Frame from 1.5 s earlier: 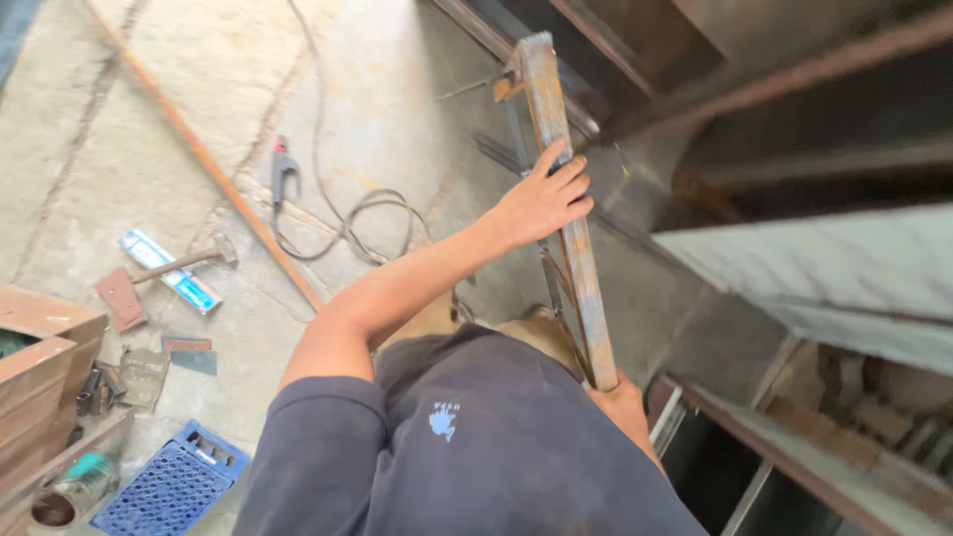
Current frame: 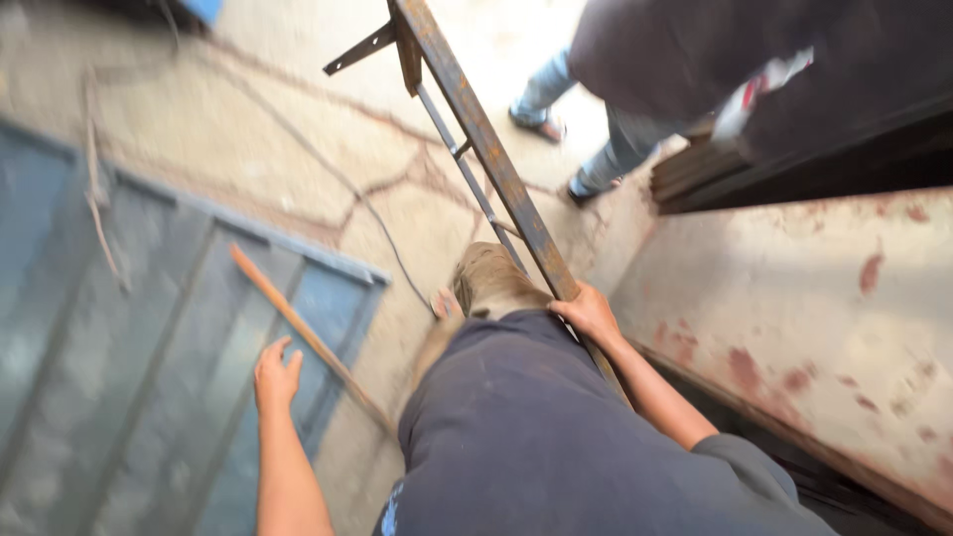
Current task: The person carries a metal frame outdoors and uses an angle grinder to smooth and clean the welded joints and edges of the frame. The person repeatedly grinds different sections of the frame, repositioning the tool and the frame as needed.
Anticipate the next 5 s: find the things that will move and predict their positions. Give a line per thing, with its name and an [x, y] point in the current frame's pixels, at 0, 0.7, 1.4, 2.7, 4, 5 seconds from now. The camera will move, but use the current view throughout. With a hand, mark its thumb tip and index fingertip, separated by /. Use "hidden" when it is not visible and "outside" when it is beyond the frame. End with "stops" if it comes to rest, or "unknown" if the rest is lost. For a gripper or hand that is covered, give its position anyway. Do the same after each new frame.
rusty metal frame with bars: [484, 171] outside outside outside outside outside
left hand: [303, 345]/[288, 327] outside outside outside unknown
right hand: [551, 302]/[560, 288] outside outside outside outside outside

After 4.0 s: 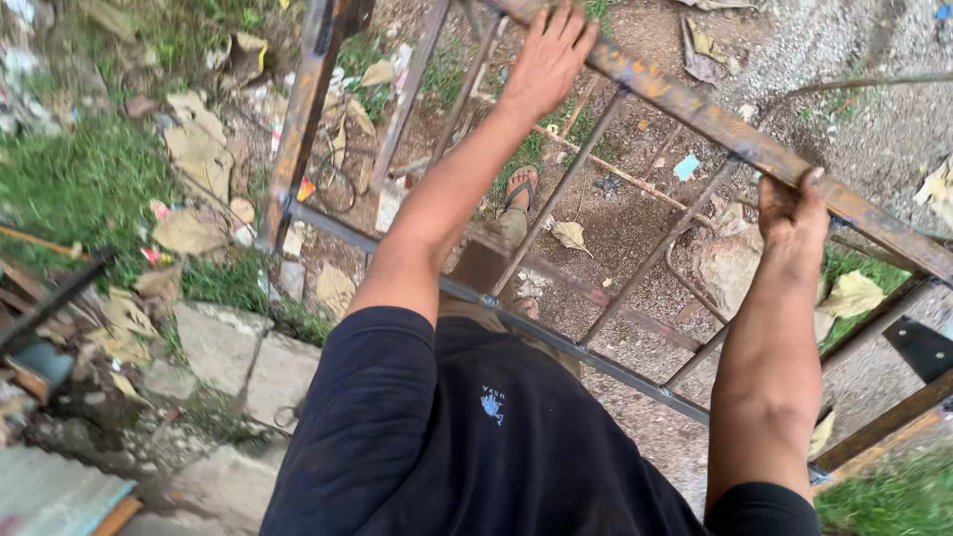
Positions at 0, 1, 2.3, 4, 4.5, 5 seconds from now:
rusty metal frame with bars: [625, 208] [576, 288] stops
green angle grinder: [312, 400] [312, 400] [348, 405] [391, 364] stops
right hand: [849, 114]/[827, 106] [430, 405]/[433, 388] [386, 302]/[381, 294] unknown

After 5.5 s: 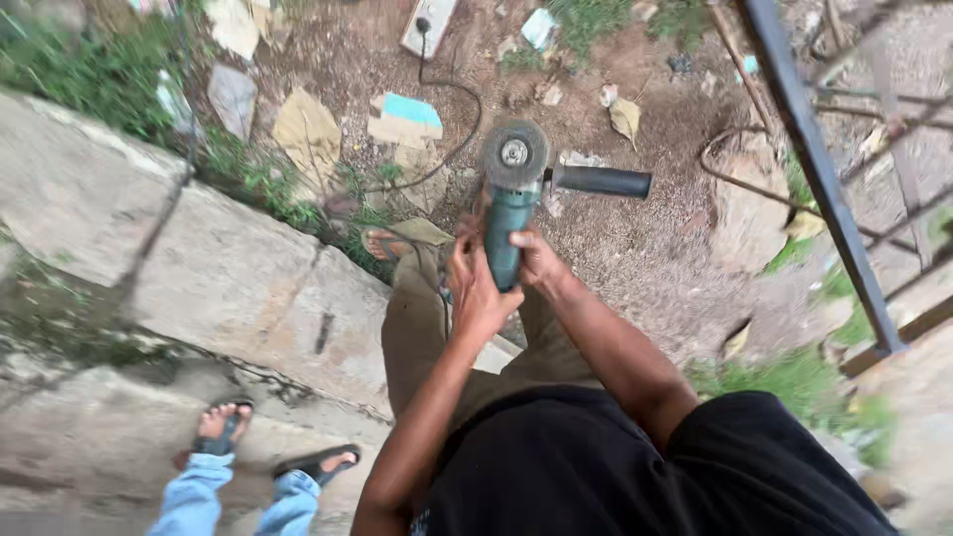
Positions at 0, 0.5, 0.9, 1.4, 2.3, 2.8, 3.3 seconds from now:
green angle grinder: [509, 208] [616, 236] [677, 228] [678, 175] [656, 3] outside outside
left hand: [517, 289]/[476, 237] [523, 331]/[502, 278] [578, 322]/[578, 259] [608, 294]/[587, 238] [610, 183]/[623, 114] [603, 34]/outside outside
right hand: [506, 234]/[478, 205] [634, 262]/[606, 221] [699, 228]/[680, 204] [674, 171]/[702, 145] [599, 21]/[663, 13] outside outside

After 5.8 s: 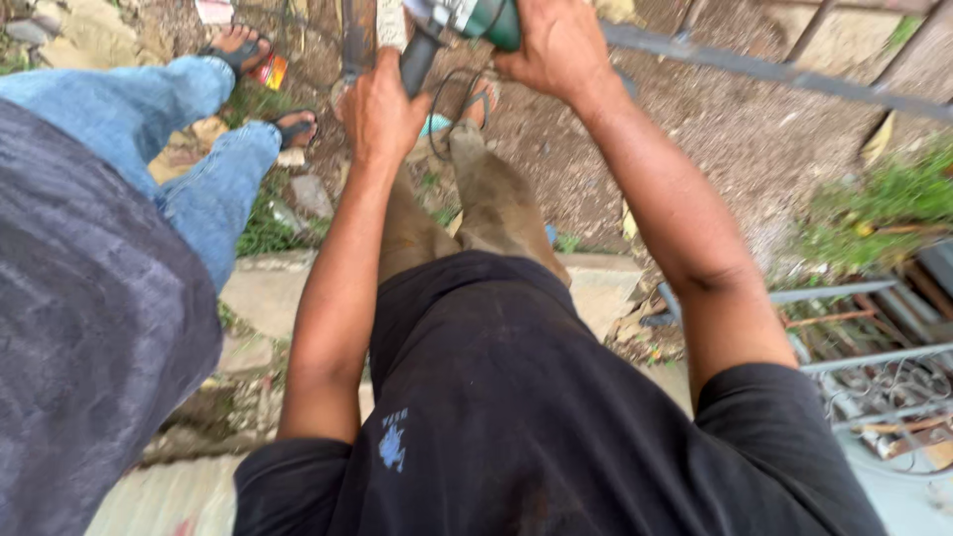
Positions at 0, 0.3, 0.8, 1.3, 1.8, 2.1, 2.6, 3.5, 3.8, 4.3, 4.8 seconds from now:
green angle grinder: [484, 18] [479, 7] [473, 18] [478, 20] [475, 13] [473, 13] [478, 16] [470, 8] outside [469, 65] [586, 118]
left hand: [421, 90]/[397, 57] [424, 103]/[396, 73] [423, 107]/[397, 86] [428, 108]/[403, 83] [427, 104]/[401, 77] [424, 101]/[398, 76] [421, 104]/[399, 76] [425, 96]/[401, 65] [426, 89]/[402, 62] [433, 142]/[407, 121] [509, 159]/[501, 129]
right hand: [496, 55]/outside [496, 61]/outside [492, 73]/[506, 3] [495, 73]/[510, 10] [498, 69]/[508, 1] [492, 65]/outside [485, 65]/outside [490, 61]/outside [483, 47]/outside [489, 106]/[493, 36] [578, 167]/[615, 120]

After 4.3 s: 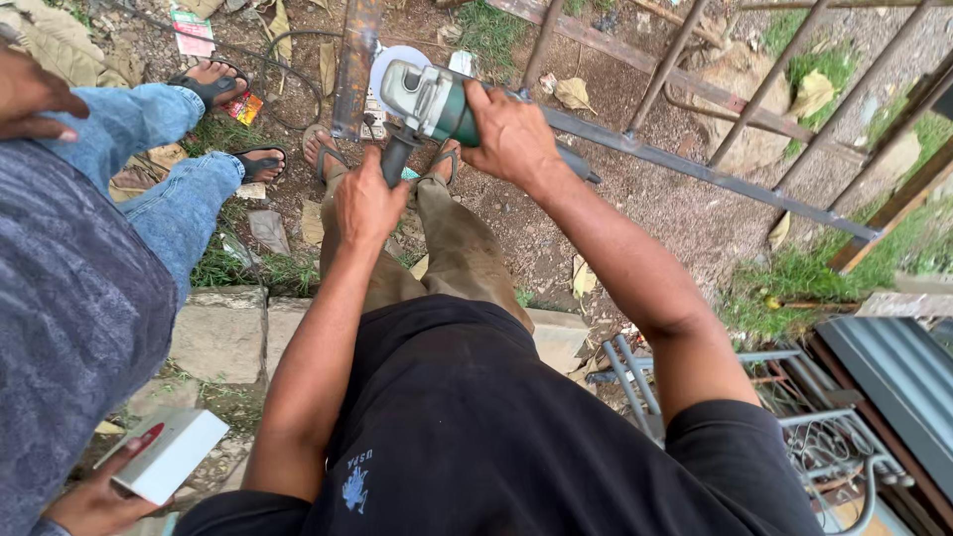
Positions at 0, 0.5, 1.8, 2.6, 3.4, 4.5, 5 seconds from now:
green angle grinder: [447, 107] [555, 170] [584, 145] [690, 162] [672, 201] [635, 275] [586, 311]
left hand: [404, 177]/[378, 153] [479, 201]/[473, 172] [496, 147]/[484, 120] [644, 175]/[630, 146] [608, 208]/[600, 180] [625, 241]/[617, 220] [439, 208]/[431, 198]
right hand: [464, 148]/[473, 83] [545, 215]/[580, 176] [571, 173]/[577, 136] [670, 194]/[695, 155] [654, 235]/[677, 198] [628, 287]/[633, 257] [601, 315]/[588, 285]

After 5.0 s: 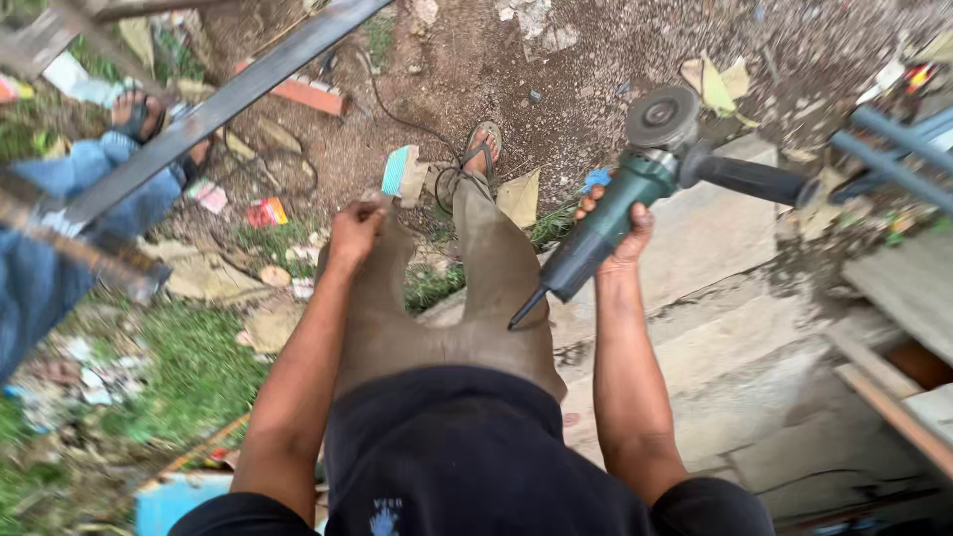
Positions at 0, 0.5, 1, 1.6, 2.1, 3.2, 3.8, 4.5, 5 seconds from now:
green angle grinder: [625, 201] [531, 224] [537, 241] [529, 239] [529, 243] [513, 243] [496, 229] [558, 233] [706, 178]
orange and white power strip: [298, 91] [296, 89] [283, 110] stops
left hand: [387, 203]/[381, 195] [329, 71]/[323, 91] [303, 124]/[280, 120] [322, 104]/[306, 97] unknown
right hand: [644, 197]/[614, 156] [547, 228]/[525, 209] [547, 254]/[530, 234] [538, 252]/[522, 235] [535, 256]/[520, 239] [520, 253]/[506, 237] [502, 232]/[491, 216] [556, 235]/[543, 203] [678, 202]/[700, 119]

